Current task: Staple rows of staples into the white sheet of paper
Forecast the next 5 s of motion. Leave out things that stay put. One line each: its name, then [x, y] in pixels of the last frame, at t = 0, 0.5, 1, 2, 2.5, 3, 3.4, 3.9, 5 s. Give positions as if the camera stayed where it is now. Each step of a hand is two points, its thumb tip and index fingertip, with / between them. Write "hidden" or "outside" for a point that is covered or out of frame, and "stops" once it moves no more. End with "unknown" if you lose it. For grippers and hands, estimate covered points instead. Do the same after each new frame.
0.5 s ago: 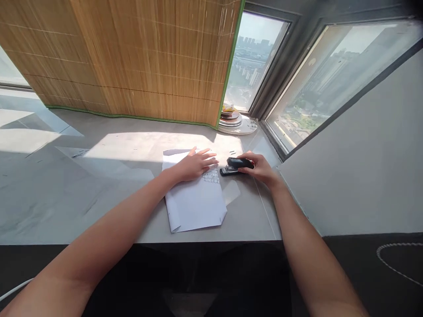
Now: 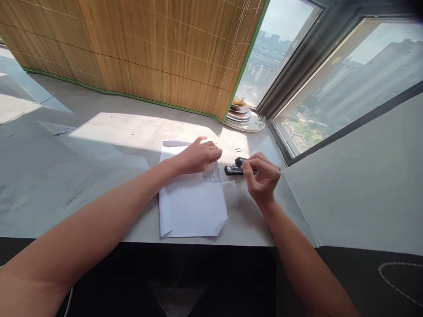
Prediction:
white sheet of paper with staples: [192, 191] [203, 200] [204, 201] [207, 199] [204, 194] [203, 198] [204, 198] [203, 199] [160, 187]
left hand: [213, 158]/[214, 163] [209, 158]/[211, 164] [210, 157]/[211, 164] [207, 146]/[213, 144] [208, 144]/[210, 146] [214, 144]/[215, 146] [214, 144]/[214, 146] [213, 145]/[215, 148] [189, 118]/[193, 127]
right hand: [245, 161]/[245, 172] [223, 172]/[226, 177] [221, 179]/[218, 177] [217, 174]/[235, 178] [215, 171]/[235, 176] [217, 169]/[221, 173] [218, 168]/[225, 176] [219, 165]/[233, 176] [214, 207]/[195, 199]

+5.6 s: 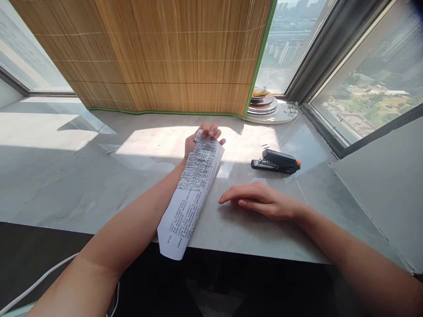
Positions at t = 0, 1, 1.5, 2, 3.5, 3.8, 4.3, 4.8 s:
black stapler: [276, 162] [276, 162] [276, 162] [272, 160] [263, 178] [262, 178] [261, 177] [260, 174]
white sheet of paper with staples: [190, 194] [192, 194] [197, 201] [204, 192] [210, 191] [213, 192] [214, 192] [228, 195]
left hand: [211, 125]/[209, 137] [214, 124]/[214, 137] [220, 129]/[214, 143] [217, 143]/[224, 143] [215, 142]/[217, 143] [216, 142]/[217, 142] [232, 158]/[231, 158] [249, 196]/[259, 177]
right hand: [240, 204]/[222, 205] [238, 200]/[224, 205] [239, 195]/[221, 191] [270, 156]/[265, 158] [253, 181]/[248, 175] [251, 182]/[247, 177] [251, 181]/[247, 174] [251, 179]/[246, 173]

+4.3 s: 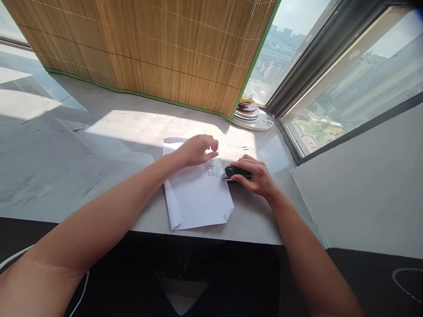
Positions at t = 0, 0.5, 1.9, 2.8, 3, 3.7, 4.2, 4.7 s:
black stapler: [239, 173] [240, 171] [234, 171] [245, 169] [251, 166] [202, 160] [244, 175] [140, 148]
white sheet of paper with staples: [197, 184] [210, 187] [209, 185] [209, 185] [209, 185] [206, 184] [244, 194] [236, 190]
left hand: [217, 154]/[215, 154] [228, 189]/[238, 173] [224, 183]/[233, 164] [224, 184]/[230, 162] [222, 185]/[229, 162] [192, 111]/[180, 133] [193, 112]/[180, 132] [175, 108]/[170, 128]
right hand: [231, 176]/[228, 170] [231, 174]/[228, 168] [229, 171]/[218, 160] [236, 172]/[231, 163] [242, 171]/[244, 166] [205, 167]/[210, 167] [243, 166]/[247, 174] [229, 157]/[229, 146]

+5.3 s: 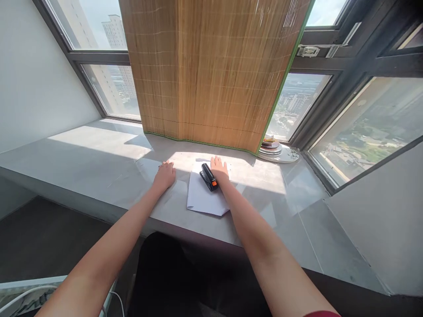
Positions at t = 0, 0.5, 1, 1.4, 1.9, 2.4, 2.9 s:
black stapler: [209, 177] [209, 177] [209, 177] [191, 172] [218, 181] [227, 188] [235, 193]
white sheet of paper with staples: [209, 188] [193, 185] [193, 185] [193, 185] [219, 195] [221, 194] [223, 192]
left hand: [174, 170]/[175, 166] [171, 168]/[171, 163] [171, 169]/[173, 167] [171, 170]/[173, 165] [177, 175]/[184, 172] [204, 191]/[208, 185] [207, 195]/[210, 186]
right hand: [208, 167]/[209, 160] [206, 156]/[204, 156] [261, 164]/[265, 174] [190, 182]/[191, 179] [220, 190]/[220, 183] [236, 197]/[233, 187] [253, 199]/[249, 194]

